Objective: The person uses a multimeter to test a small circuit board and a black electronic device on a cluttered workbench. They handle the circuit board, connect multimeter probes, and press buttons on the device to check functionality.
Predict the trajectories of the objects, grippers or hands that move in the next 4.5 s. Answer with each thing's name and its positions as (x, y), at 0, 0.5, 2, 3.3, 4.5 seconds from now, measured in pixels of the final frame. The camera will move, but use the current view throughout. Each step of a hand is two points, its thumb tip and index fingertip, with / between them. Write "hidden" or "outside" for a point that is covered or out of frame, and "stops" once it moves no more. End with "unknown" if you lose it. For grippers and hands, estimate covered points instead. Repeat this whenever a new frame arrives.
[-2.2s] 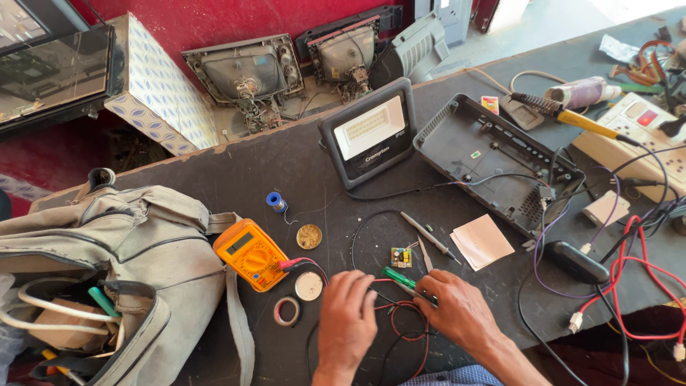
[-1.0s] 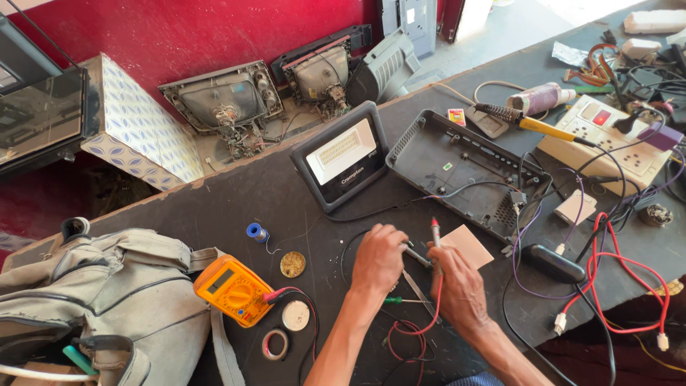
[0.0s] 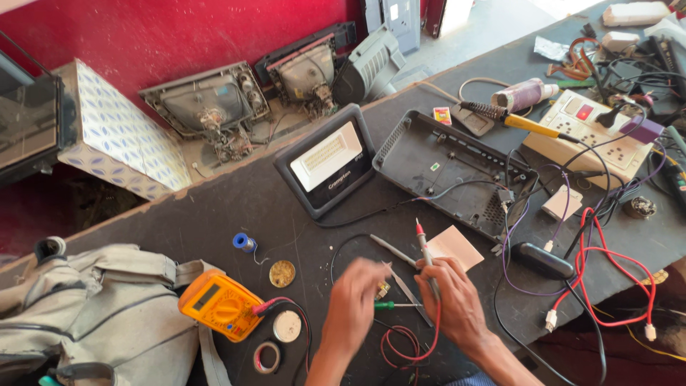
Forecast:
red-tipped multimeter probe: (427, 255) (442, 277) (433, 225) (431, 234) (387, 262)
black-tipped multimeter probe: (396, 252) (396, 252) (396, 242) (397, 262) (367, 301)
tiny green electronic component: hidden hidden (352, 264) (375, 337) (348, 308)
left hand: (376, 285)/(385, 274) (408, 382)/(411, 376) (351, 268)/(351, 256) (349, 333)/(345, 325) (344, 308)/(340, 297)
right hand: (416, 281)/(425, 276) (430, 302)/(444, 300) (413, 255)/(438, 247) (410, 254)/(425, 246) (381, 301)/(378, 285)

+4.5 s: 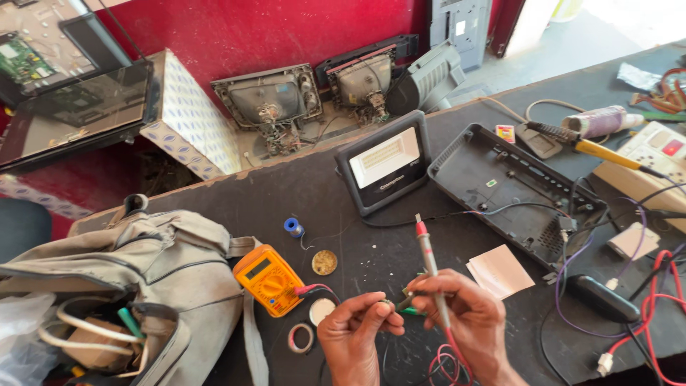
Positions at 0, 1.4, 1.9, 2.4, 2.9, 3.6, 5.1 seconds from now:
red-tipped multimeter probe: (431, 266) (446, 275) (436, 325) (424, 342) (420, 343) (417, 344) (412, 343)
black-tipped multimeter probe: (407, 300) (408, 303) (373, 307) hidden hidden hidden hidden
tiny green electronic component: (387, 305) (385, 308) (370, 300) (374, 298) (372, 297) (370, 298) (365, 297)
left hand: (382, 304)/(380, 293) (381, 310)/(378, 299) (362, 300)/(360, 290) (365, 299)/(363, 292) (364, 298)/(363, 290) (361, 299)/(360, 292) (356, 297)/(356, 288)
right hand: (420, 303)/(419, 287) (449, 330)/(437, 288) (441, 339)/(436, 312) (421, 351)/(416, 329) (416, 348)/(410, 327) stops

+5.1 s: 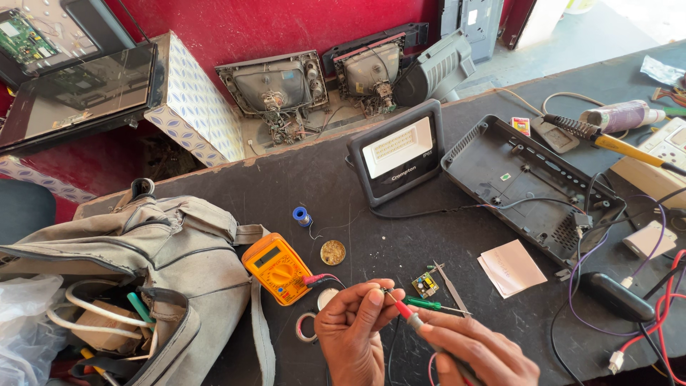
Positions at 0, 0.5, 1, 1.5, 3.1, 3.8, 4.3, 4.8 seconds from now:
red-tipped multimeter probe: (434, 339) (466, 333) (472, 313) (466, 302) (468, 301) (484, 284) (439, 268) (462, 267)
black-tipped multimeter probe: hidden hidden (399, 295) (400, 295) (402, 295) (384, 283) (381, 263) (398, 261)
left hand: (374, 290)/(374, 280) (377, 289)/(376, 278) (379, 291)/(380, 282) (380, 292)/(382, 282) (384, 292)/(386, 284) (363, 248)/(366, 247) (395, 276)/(397, 271) (414, 277)/(411, 263)
right hand: (435, 342)/(429, 326) (465, 321)/(445, 306) (480, 304)/(450, 294) (480, 290)/(445, 288) (482, 288)/(444, 288) (473, 281)/(465, 269) (434, 275)/(431, 265) (444, 272)/(449, 264)

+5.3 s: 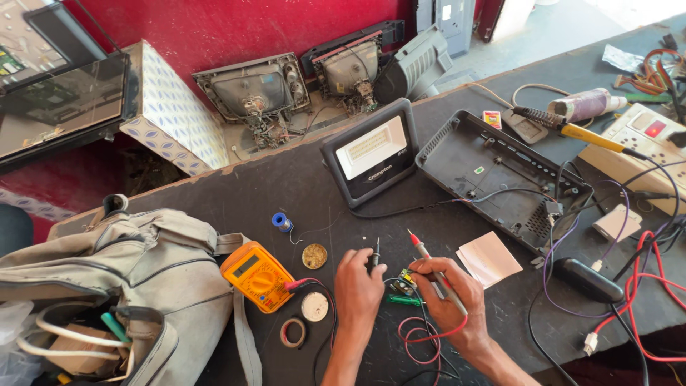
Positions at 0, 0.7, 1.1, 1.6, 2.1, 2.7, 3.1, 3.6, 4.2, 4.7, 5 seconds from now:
red-tipped multimeter probe: (435, 269) (442, 269) (447, 266) (437, 273) (449, 276) (442, 288) (447, 282) (455, 304) (436, 325) stops
black-tipped multimeter probe: (375, 262) (401, 279) (400, 280) (393, 272) (415, 276) (409, 284) (409, 280) (393, 272) (384, 274) hidden hidden
tiny green electronic component: hidden (410, 269) (407, 268) (399, 268) (378, 266) (384, 277) (386, 274) (380, 273) (375, 272) stops
left hand: (381, 265)/(372, 253) (405, 272)/(409, 259) (403, 269)/(403, 262) (394, 269)/(394, 262) (376, 273)/(371, 261) (380, 276)/(382, 266) (381, 274)/(382, 265) (378, 275)/(376, 265) (370, 273)/(369, 263) stops
right hand: (416, 277)/(423, 270) (414, 277)/(425, 268) (420, 274)/(432, 263) (396, 297)/(418, 271) (418, 294)/(437, 272) (411, 301)/(429, 286) (419, 296)/(432, 278) (448, 311)/(442, 275) (433, 337)/(419, 301) (422, 329)/(411, 298) (421, 326)/(410, 298)

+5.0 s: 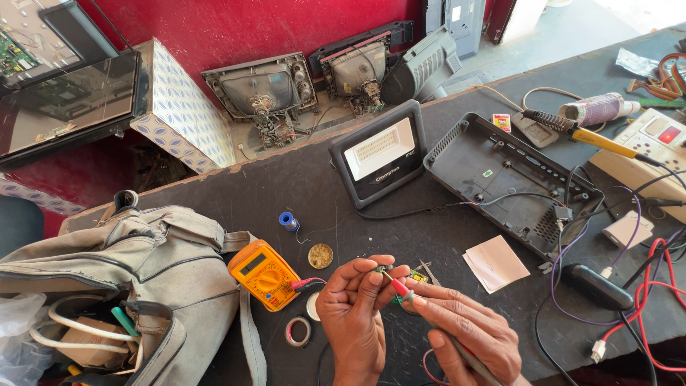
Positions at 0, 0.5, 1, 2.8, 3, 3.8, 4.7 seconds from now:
red-tipped multimeter probe: (439, 325) (438, 325) (446, 325) (453, 321) stops
right hand: (429, 326)/(418, 297) (427, 325)/(417, 297) (438, 326)/(428, 298) (445, 314)/(425, 292) stops

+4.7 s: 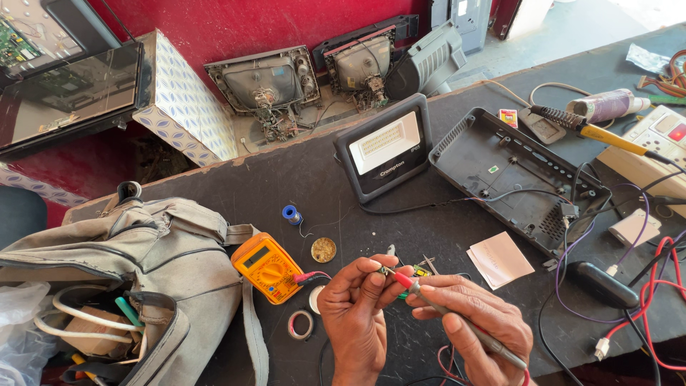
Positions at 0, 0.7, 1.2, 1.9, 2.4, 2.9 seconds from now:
red-tipped multimeter probe: (456, 318) (455, 318) (456, 317) (450, 277) (463, 281) (463, 281)
black-tipped multimeter probe: hidden hidden hidden (423, 259) (438, 270) (439, 268)
right hand: (449, 311)/(430, 288) (449, 312)/(428, 289) (450, 309)/(429, 286) (436, 278)/(431, 262) (452, 284)/(449, 265) (453, 282)/(447, 264)

